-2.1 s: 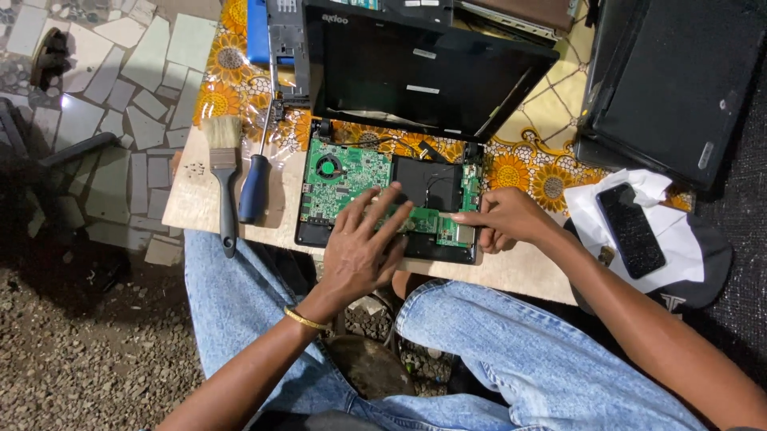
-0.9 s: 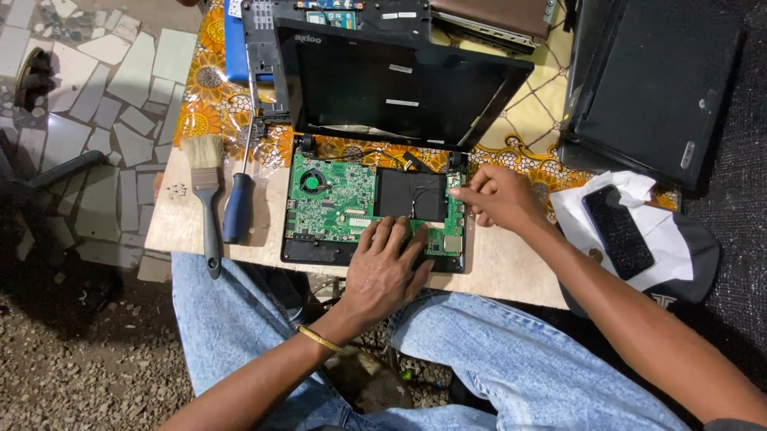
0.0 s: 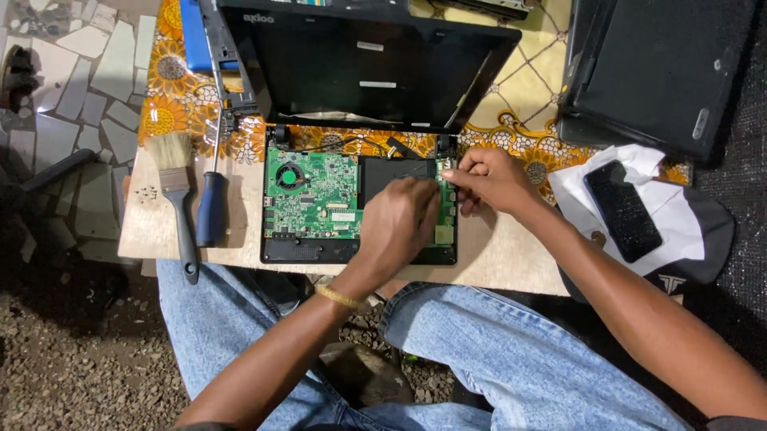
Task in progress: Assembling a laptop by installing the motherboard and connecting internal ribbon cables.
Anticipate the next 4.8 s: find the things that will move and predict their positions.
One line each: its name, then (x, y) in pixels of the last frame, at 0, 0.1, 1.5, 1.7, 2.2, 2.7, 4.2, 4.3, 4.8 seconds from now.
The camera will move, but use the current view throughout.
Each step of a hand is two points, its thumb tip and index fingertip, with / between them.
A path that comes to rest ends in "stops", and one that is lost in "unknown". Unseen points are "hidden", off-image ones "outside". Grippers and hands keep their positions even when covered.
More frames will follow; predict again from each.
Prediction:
left hand: (437, 204)/(438, 197) (441, 178)/(446, 171) (428, 164)/(429, 167) (430, 163)/(429, 167) (430, 167)/(432, 171) (437, 173)/(437, 175) outside outside (207, 364)/(223, 363)
right hand: (446, 174)/(456, 182) (444, 175)/(456, 183) (453, 175)/(457, 182) (451, 175)/(456, 182) (452, 174)/(456, 183) (451, 173)/(457, 183) (495, 145)/(510, 162) (507, 145)/(523, 159) (428, 296)/(451, 310)

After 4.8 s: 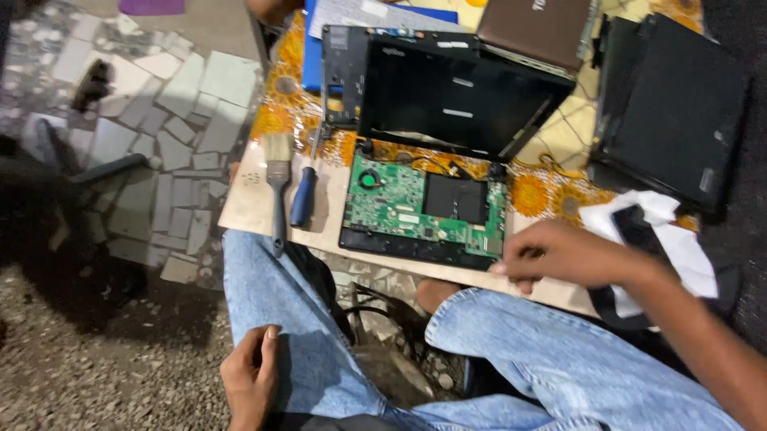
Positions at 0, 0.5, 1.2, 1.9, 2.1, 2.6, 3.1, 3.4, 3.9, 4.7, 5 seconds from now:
left hand: (271, 332)/(280, 337) (282, 353)/(226, 359) (255, 337)/(227, 354) (215, 361)/(227, 391) (240, 386)/(241, 380) (272, 374)/(266, 377) (259, 358)/(270, 369) (269, 348)/(250, 371) (273, 345)/(256, 363) stops
right hand: (496, 274)/(514, 288) (438, 352)/(467, 349) (419, 365)/(448, 354) (407, 318)/(440, 308) (408, 307)/(431, 306) (406, 287)/(423, 288) (466, 150)/(469, 161) (464, 162)/(472, 176) (460, 159)/(459, 162) (453, 170)/(447, 153) (455, 154)/(447, 162)

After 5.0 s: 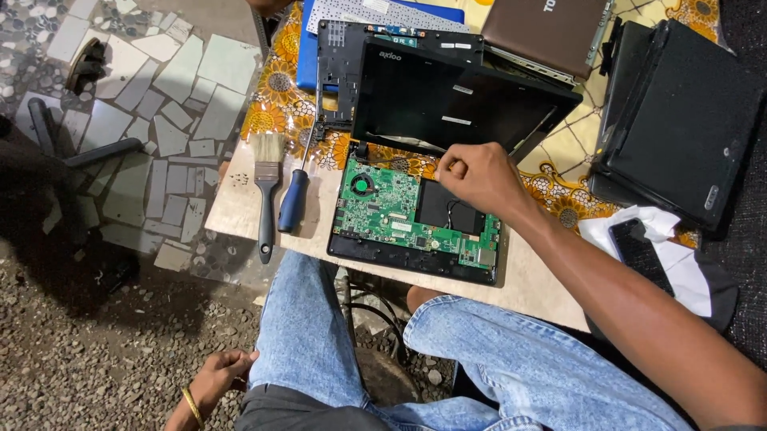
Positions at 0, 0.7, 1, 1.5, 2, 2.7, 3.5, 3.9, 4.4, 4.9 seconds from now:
black display cable: (413, 164) (413, 185) (412, 182) (407, 176) (406, 173) (398, 198) (408, 183) (414, 181) (417, 186) (418, 190)
left hand: (258, 352)/(241, 372) (258, 353)/(239, 373) (257, 351)/(237, 372) (260, 344)/(250, 365) (386, 231)/(389, 204) (399, 242)/(404, 212) (397, 244)/(395, 211) (413, 226)/(413, 189) stops
right hand: (450, 170)/(441, 178) (457, 218)/(453, 209) (453, 214)/(453, 206) (430, 184)/(423, 178) (433, 180)/(427, 176) (428, 197)/(420, 196) (438, 221)/(437, 224) (446, 218)/(438, 213) (449, 218)/(447, 218) (459, 179)/(456, 187)

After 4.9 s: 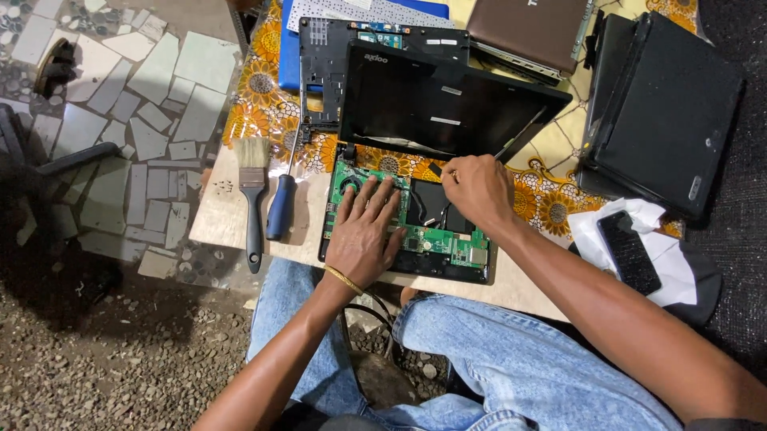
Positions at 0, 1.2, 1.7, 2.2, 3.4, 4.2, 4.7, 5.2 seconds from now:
black palm rest cover: (374, 40) (374, 40) (374, 40) (374, 40) (374, 40) (372, 49) (372, 34) outside
small black plastic strip: (436, 169) (408, 172) (413, 176) hidden hidden (536, 245) stops
left hand: (406, 228)/(400, 193) (404, 229)/(398, 192) (405, 229)/(399, 193) (405, 229)/(399, 193) (392, 221)/(393, 188) (311, 89)/(291, 79) (315, 62)/(304, 47) outside
right hand: (449, 178)/(446, 186) (421, 174)/(420, 170) (420, 173)/(428, 176) (427, 191)/(435, 188) (502, 184)/(499, 183) (495, 199)/(496, 187) (496, 199)/(494, 188) (495, 203)/(498, 195)

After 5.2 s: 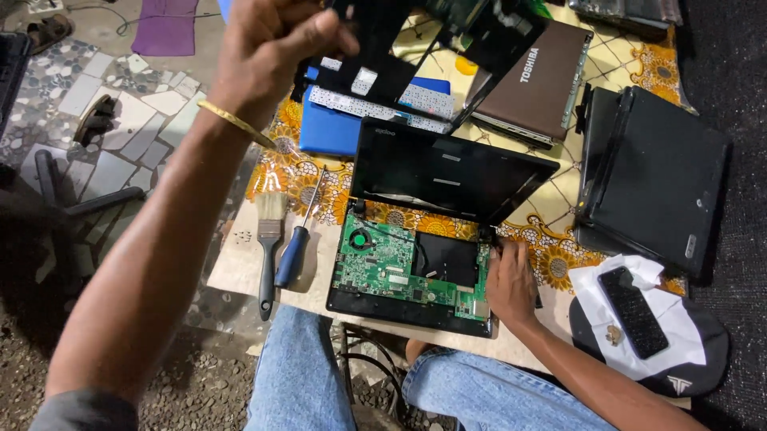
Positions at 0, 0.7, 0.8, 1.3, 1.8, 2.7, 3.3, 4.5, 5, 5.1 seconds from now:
black palm rest cover: (413, 42) (112, 216) (109, 223) (63, 251) (247, 222) (455, 190) (436, 207) (418, 274) stops
left hand: (338, 20)/(341, 28) (106, 253)/(82, 254) (96, 272)/(79, 277) (62, 328)/(20, 319) unknown

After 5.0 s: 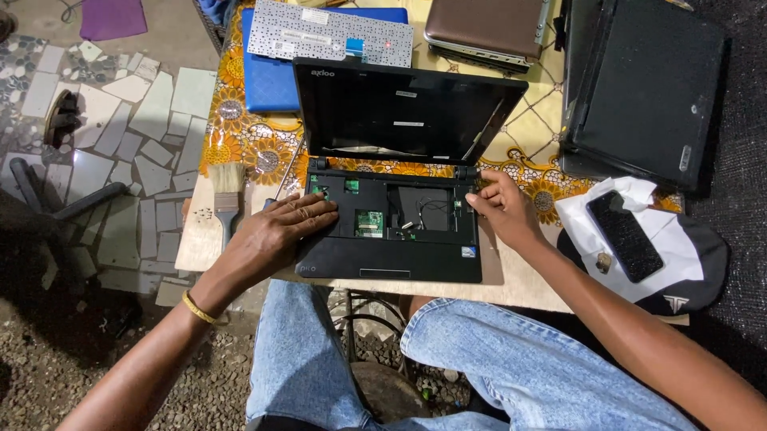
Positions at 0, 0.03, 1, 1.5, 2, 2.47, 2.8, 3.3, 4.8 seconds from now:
black Axioo laptop: (397, 145) (397, 145) (397, 145) (397, 145) (397, 144) (397, 144) (399, 147) (397, 149) (393, 216)
black palm rest cover: (391, 230) (391, 230) (394, 231) (392, 234) (422, 200) (423, 215) (405, 244) (404, 268) (404, 268)
left hand: (320, 230)/(340, 218) (321, 230)/(341, 218) (339, 266)/(360, 242) (369, 287)/(397, 255) (375, 199)/(407, 191) (372, 217)/(399, 209) (366, 284)/(392, 257) (364, 278)/(390, 250) (363, 281)/(381, 254)
right hand: (471, 195)/(484, 174) (471, 195)/(484, 175) (472, 194)/(474, 167) (495, 136)/(517, 105) (512, 82)/(508, 91) (516, 95)/(512, 101) (520, 99)/(512, 103) (524, 109)/(512, 115) (479, 254)/(478, 226)

